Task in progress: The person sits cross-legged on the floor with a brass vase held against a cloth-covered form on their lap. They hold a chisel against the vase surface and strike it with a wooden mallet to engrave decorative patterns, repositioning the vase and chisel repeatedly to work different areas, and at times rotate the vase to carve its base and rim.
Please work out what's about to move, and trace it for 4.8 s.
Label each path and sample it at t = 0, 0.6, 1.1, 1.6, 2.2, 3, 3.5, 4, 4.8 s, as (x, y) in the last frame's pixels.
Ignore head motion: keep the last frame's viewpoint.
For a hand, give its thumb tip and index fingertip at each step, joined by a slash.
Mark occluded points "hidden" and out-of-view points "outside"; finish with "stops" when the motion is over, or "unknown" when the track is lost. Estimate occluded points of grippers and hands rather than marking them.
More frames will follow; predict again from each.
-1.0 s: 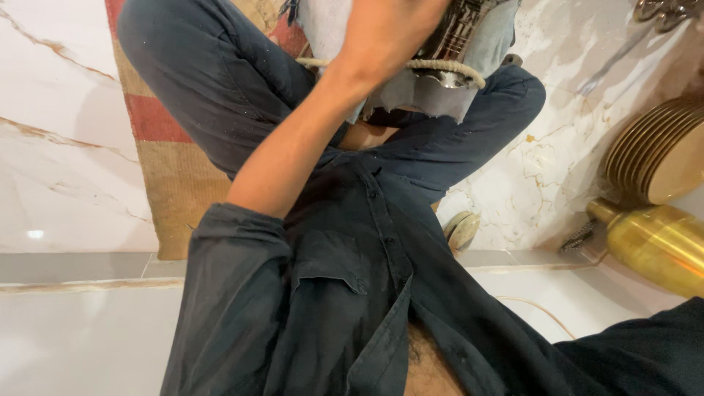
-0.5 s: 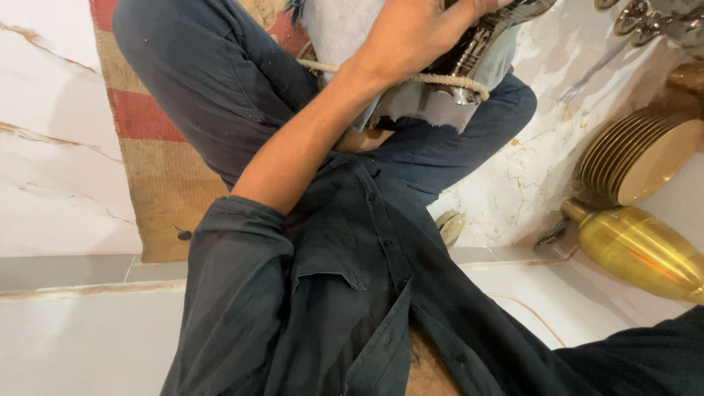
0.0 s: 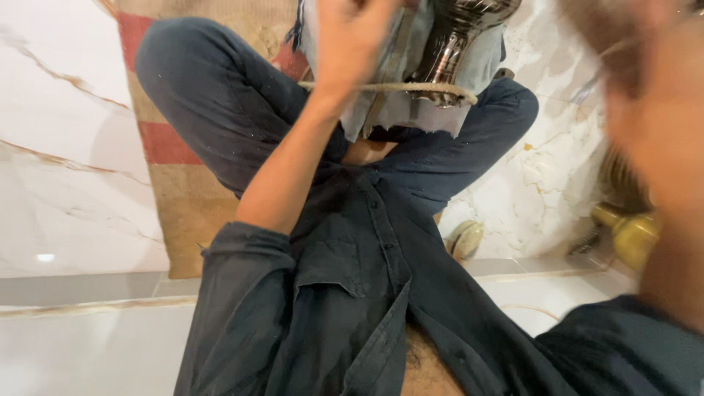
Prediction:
engraved metal vase: (464, 24) (464, 24) (464, 24) (479, 9) (703, 30) (622, 158) stops
long wooden mallet: (600, 38) (470, 191) stops
small chisel: hidden (434, 106) (439, 140) (421, 156) (428, 112) (427, 102) (435, 98) (435, 97) (450, 133)
beige rope loop: (405, 87) (458, 97) (450, 125) (429, 133) (453, 105) (450, 104) (456, 99) (458, 99) (454, 120)
right hand: (603, 98)/(647, 40) (473, 143)/(497, 115) (462, 133)/(478, 122) (459, 127)/(465, 107) outside outside unknown

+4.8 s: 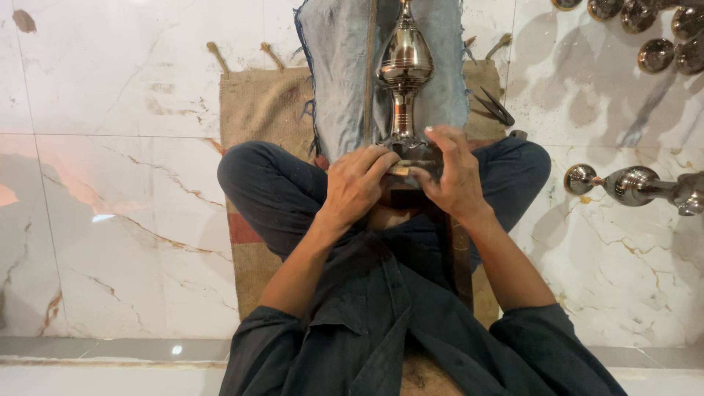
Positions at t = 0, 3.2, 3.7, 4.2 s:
smooth banded metal vase: (405, 70) (404, 102) stops
long wooden mallet: (461, 255) (582, 103) (598, 101) (578, 89)
beige rope loop: (405, 163) (395, 138) stops
left hand: (385, 172)/(395, 156) (425, 67)/(423, 72) unknown
right hand: (413, 166)/(431, 132) (551, 118)/(581, 81) (577, 126)/(594, 93) (557, 110)/(585, 78)

